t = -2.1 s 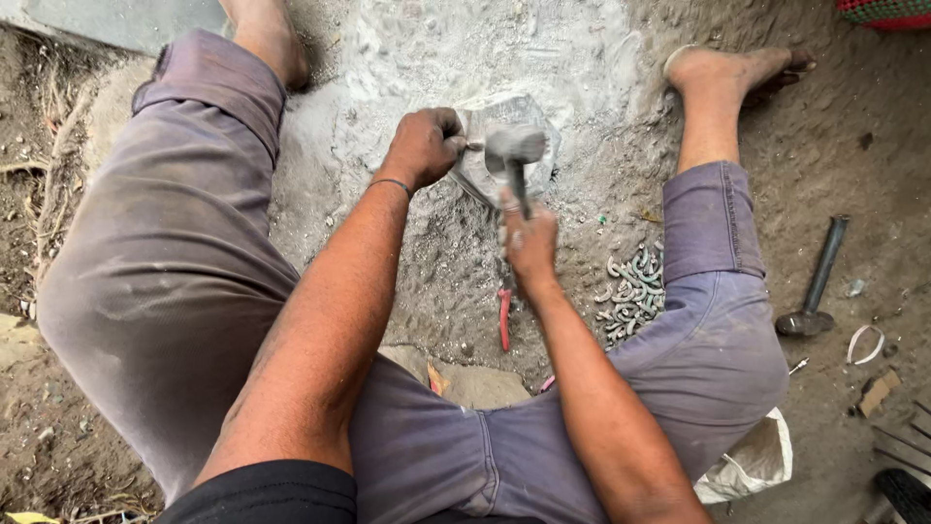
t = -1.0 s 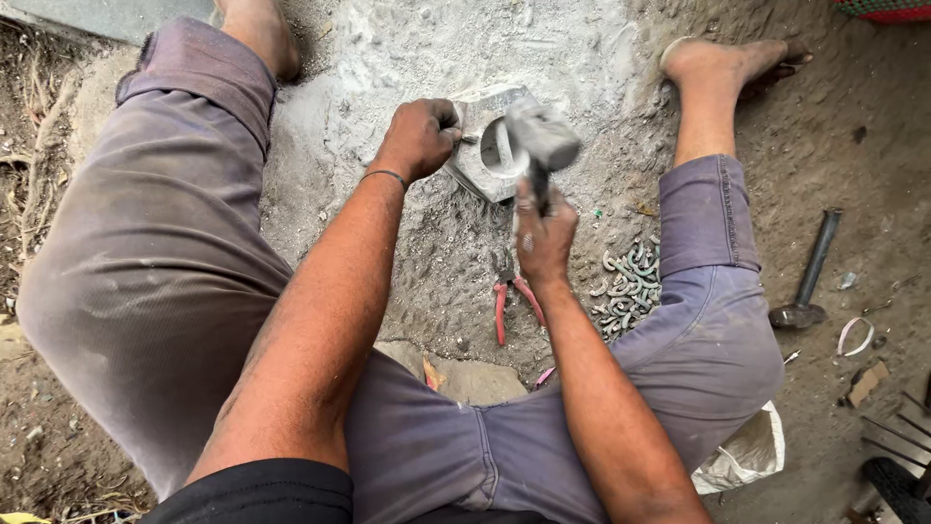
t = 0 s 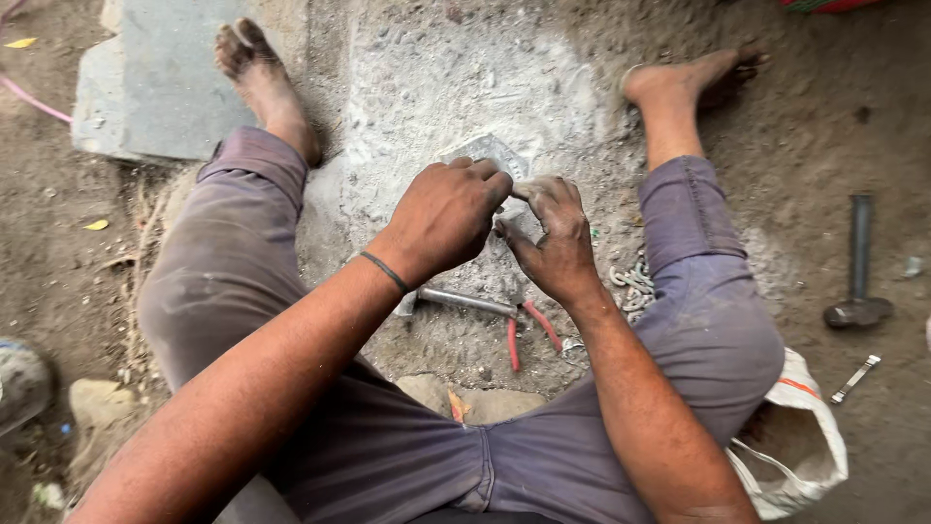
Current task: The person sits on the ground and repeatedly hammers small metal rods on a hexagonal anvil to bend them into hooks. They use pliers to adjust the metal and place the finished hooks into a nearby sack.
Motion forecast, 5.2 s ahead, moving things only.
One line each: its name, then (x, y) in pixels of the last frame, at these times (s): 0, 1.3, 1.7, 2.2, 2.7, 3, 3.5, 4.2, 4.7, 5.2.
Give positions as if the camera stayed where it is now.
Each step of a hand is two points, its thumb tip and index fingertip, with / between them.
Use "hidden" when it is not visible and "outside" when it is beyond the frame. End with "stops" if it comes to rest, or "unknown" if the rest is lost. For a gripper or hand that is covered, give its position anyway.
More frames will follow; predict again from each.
small silver-handled hammer: (444, 298) (444, 298) (434, 289) (436, 293) (438, 288) (445, 278) (477, 182) (496, 180) (463, 264) (463, 264)
small curved metal rod piece: (516, 194) (454, 177) (471, 177) (459, 186) (456, 188) (458, 183) (459, 174) (462, 174) (501, 183) hidden
left hand: (488, 209)/(491, 199) (452, 178)/(451, 170) (454, 178)/(447, 179) (445, 183)/(444, 184) (445, 187)/(444, 184) (448, 182)/(446, 179) (447, 178)/(450, 173) (445, 177)/(449, 173) (490, 185)/(483, 180) (494, 139)/(483, 135)
right hand: (506, 221)/(512, 191) (470, 239)/(484, 218) (460, 301)/(464, 269) (455, 299)/(460, 273) (461, 301)/(460, 277) (465, 295)/(473, 283) (473, 212)/(488, 213) (482, 200)/(489, 213) (504, 205)/(500, 211) (505, 196)/(511, 184)

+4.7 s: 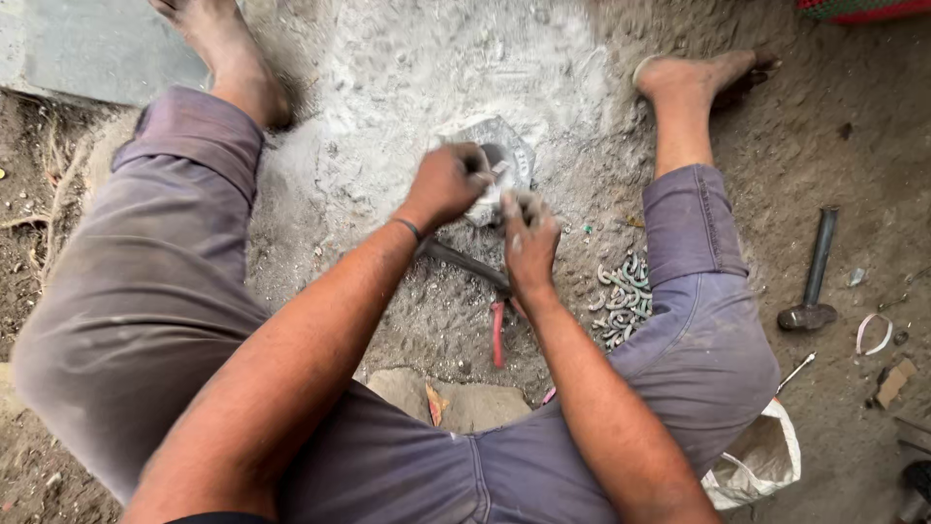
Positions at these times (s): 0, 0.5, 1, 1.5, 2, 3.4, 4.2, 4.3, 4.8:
small curved metal rod piece: (498, 173) hidden hidden hidden hidden (525, 177) (552, 151) (557, 147) (567, 154)
left hand: (486, 174)/(477, 168) (502, 129)/(490, 124) (536, 68)/(517, 55) (529, 93)/(511, 70) (523, 101)/(504, 86) (535, 162)/(518, 168) (560, 134)/(541, 153) (561, 129)/(543, 149) (567, 131)/(547, 152)
right hand: (501, 199)/(494, 204) (501, 189)/(508, 176) (488, 195)/(489, 192) (484, 202)/(488, 197) (487, 202)/(496, 209) (525, 185)/(523, 192) (542, 162)/(565, 147) (549, 163)/(572, 150) (575, 171)/(585, 179)

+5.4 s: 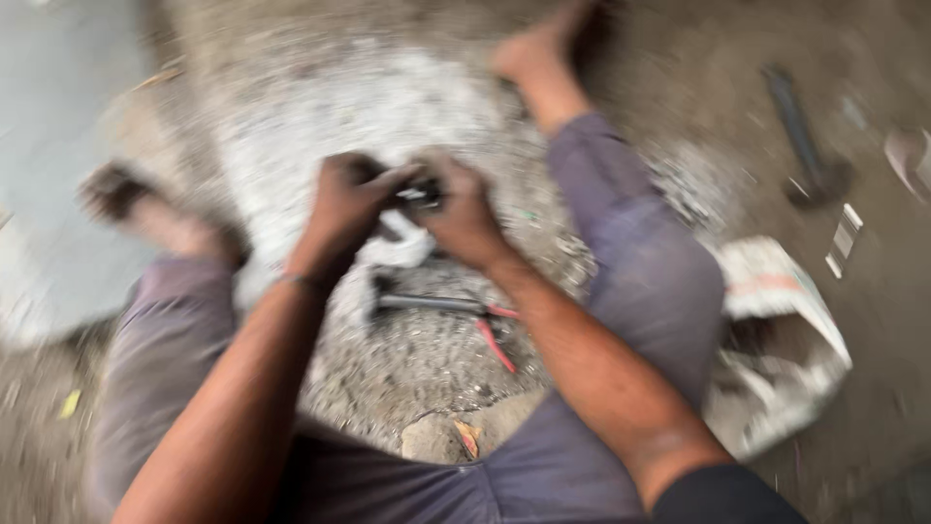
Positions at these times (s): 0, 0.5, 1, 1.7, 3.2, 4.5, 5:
left hand: (410, 166)/(402, 186) (396, 156)/(397, 159) (377, 187)/(374, 182) (393, 200)/(379, 191) (365, 205)/(347, 183) (361, 232)/(346, 210) (359, 236)/(344, 212)
right hand: (405, 196)/(409, 171) (689, 262)/(694, 252) (645, 241)/(656, 234) (637, 183)/(643, 174) (698, 308)/(704, 306) (648, 182)/(667, 173) (608, 189)/(613, 173)

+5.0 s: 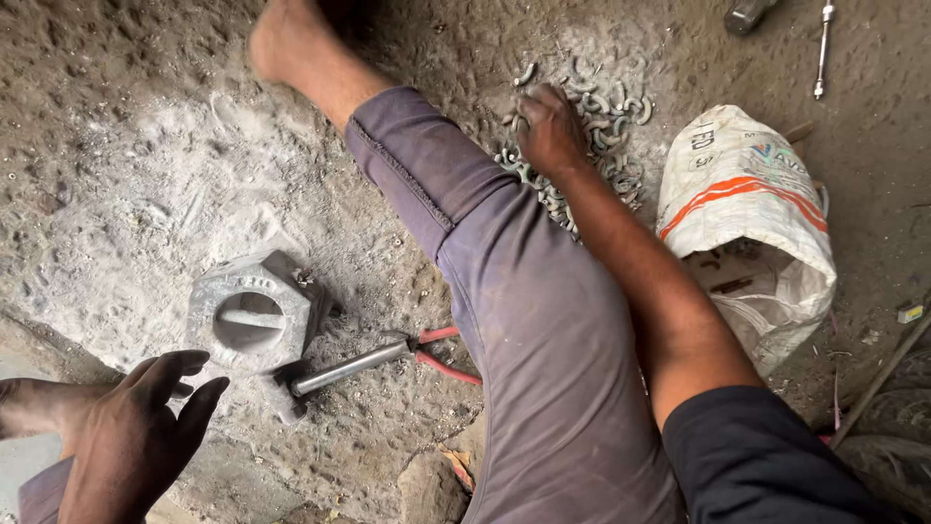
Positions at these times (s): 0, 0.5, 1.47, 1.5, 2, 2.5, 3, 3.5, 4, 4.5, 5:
small silver-handled hammer: (335, 373) (335, 373) (335, 373) (335, 373) (335, 373) (293, 388) (324, 353) (313, 397) (410, 409) stops
small curved metal rod piece: hidden hidden (428, 164) (384, 202) (166, 377) (239, 337) (278, 315) (250, 355) hidden hidden hidden
left hand: (221, 383)/(199, 357) (230, 382)/(207, 355) (181, 403)/(169, 371) (177, 404)/(171, 371) (176, 398)/(176, 382) (257, 306)/(252, 301) (258, 320)/(254, 313) (250, 354)/(237, 364) (301, 400)/(292, 398) (301, 399)/(294, 387) (312, 407)/(300, 395)
right hand: (526, 128)/(523, 105) (645, 109)/(654, 100) (478, 160)/(474, 145) (430, 197)/(421, 183) (191, 381)/(186, 373) (242, 389)/(234, 355) (301, 366)/(325, 354) (344, 410)/(355, 391) (359, 264)/(361, 237) (584, 80)/(586, 67) (571, 85)/(571, 72)

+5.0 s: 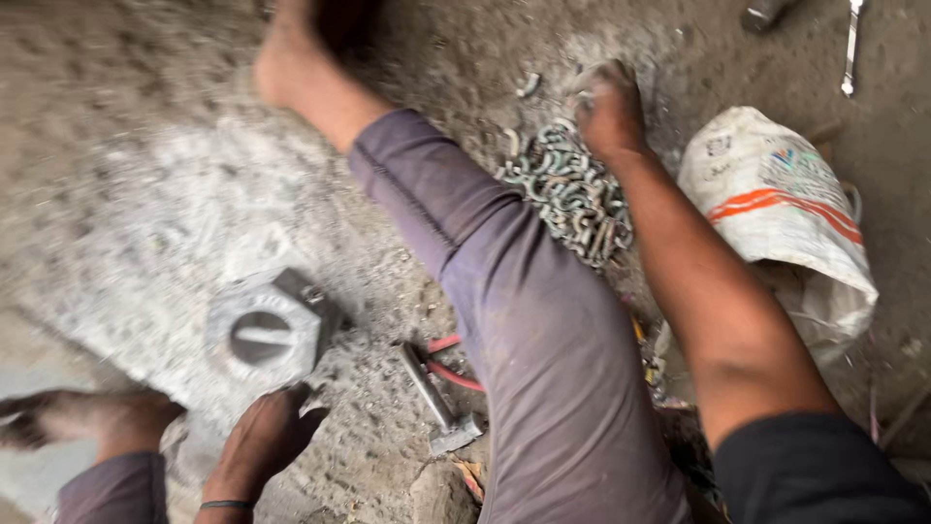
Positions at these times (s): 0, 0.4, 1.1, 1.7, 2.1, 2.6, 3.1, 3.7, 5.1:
red-handled pliers: (441, 358) (441, 358) (441, 358) (441, 358) (441, 358) (441, 358) (441, 358) hidden (272, 286)
small curved metal rod piece: hidden (338, 340) (212, 454) hidden hidden hidden (123, 410) hidden (193, 230)
left hand: (323, 411)/(311, 400) (247, 497)/(223, 455) (172, 465)/(202, 462) (293, 313)/(304, 301) (332, 305)/(324, 294) (319, 272)/(304, 246) (114, 408)/(108, 408) (236, 247)/(214, 219) (160, 311)/(151, 290)
right hand: (571, 102)/(571, 89) (382, 345)/(372, 338) (217, 435)/(262, 459) (383, 273)/(393, 277) (354, 189)/(381, 208) (317, 254)/(310, 247) (176, 337)/(203, 346) (303, 293)/(318, 267) (331, 259)/(313, 217)

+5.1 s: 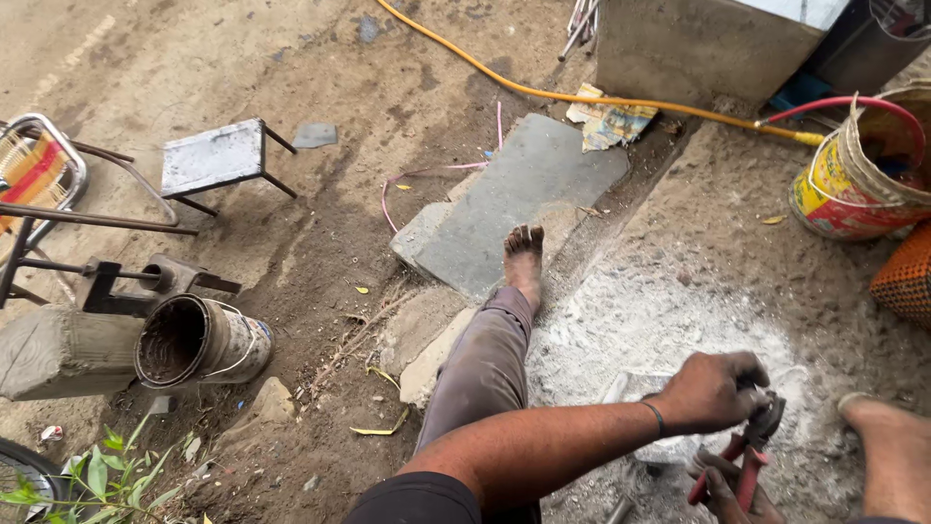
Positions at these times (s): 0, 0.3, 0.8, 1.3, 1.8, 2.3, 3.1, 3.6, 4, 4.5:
red-handled pliers: (746, 447) (741, 445) (749, 444) (732, 440) (751, 436) (733, 434) (706, 439) (719, 442) (647, 452) (624, 471)
small curved metal rod piece: (762, 393) (766, 397) (761, 395) (757, 393) (753, 392) (749, 390) (719, 379) (700, 372) (646, 367) (602, 390)
left hand: (761, 399)/(762, 389) (760, 391)/(760, 383) (760, 402)/(751, 392) (754, 379)/(724, 397) (770, 383)/(741, 392) (748, 398)/(747, 382) (738, 374)/(735, 364) (696, 380)/(712, 373) (639, 365)/(640, 363) (593, 387)/(594, 383)
right hand: (715, 463)/(724, 441) (717, 471)/(721, 452) (721, 471)/(714, 476) (693, 465)/(683, 464) (711, 459)/(698, 465) (707, 464)/(688, 474) (687, 466)/(654, 458) (670, 466)/(651, 451) (617, 478)/(621, 488) (606, 495)/(619, 508)

